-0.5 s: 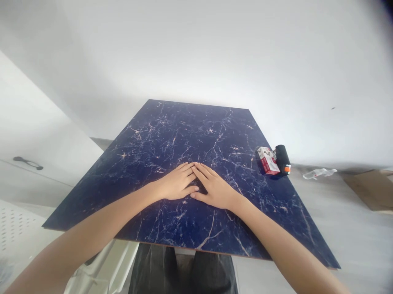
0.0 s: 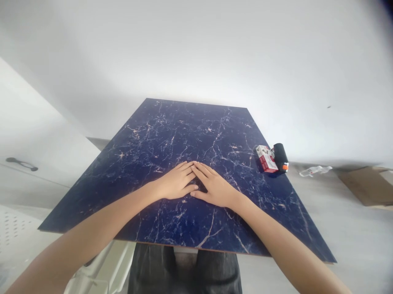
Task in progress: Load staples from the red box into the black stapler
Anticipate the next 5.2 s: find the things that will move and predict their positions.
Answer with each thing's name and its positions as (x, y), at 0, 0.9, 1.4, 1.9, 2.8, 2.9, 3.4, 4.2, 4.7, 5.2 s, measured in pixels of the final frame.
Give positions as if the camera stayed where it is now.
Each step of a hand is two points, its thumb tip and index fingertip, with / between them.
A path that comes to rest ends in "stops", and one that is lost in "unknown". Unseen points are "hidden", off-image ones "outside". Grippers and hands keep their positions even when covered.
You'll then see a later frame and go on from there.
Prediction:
black stapler: (281, 157) (281, 157) (275, 150) (230, 148) (143, 144) (143, 144) (149, 143) (146, 143) (142, 142) (139, 142)
red and white staple box: (266, 159) (266, 159) (262, 160) (216, 155) (140, 146) (139, 146) (144, 141) (145, 138) (137, 145) (137, 145)
left hand: (197, 186)/(202, 172) (197, 187)/(201, 172) (186, 161)/(187, 162) (183, 161)/(187, 157) (144, 158)/(149, 141) (146, 156)/(151, 142) (152, 152)/(151, 147) (148, 149)/(147, 149) (147, 150)/(141, 150) (150, 147)/(142, 148)
right hand: (191, 194)/(189, 166) (191, 194)/(190, 166) (256, 147)/(270, 138) unknown

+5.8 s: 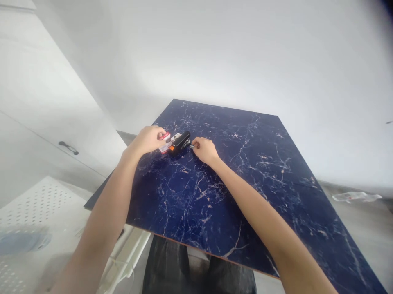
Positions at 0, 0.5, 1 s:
small red staple packet: (165, 136) (189, 151) (192, 150)
left hand: (167, 142)/(168, 137) (193, 151)/(191, 153) (189, 149)/(189, 152)
right hand: (196, 148)/(191, 145) (200, 146)/(195, 144) (240, 175)/(234, 173)

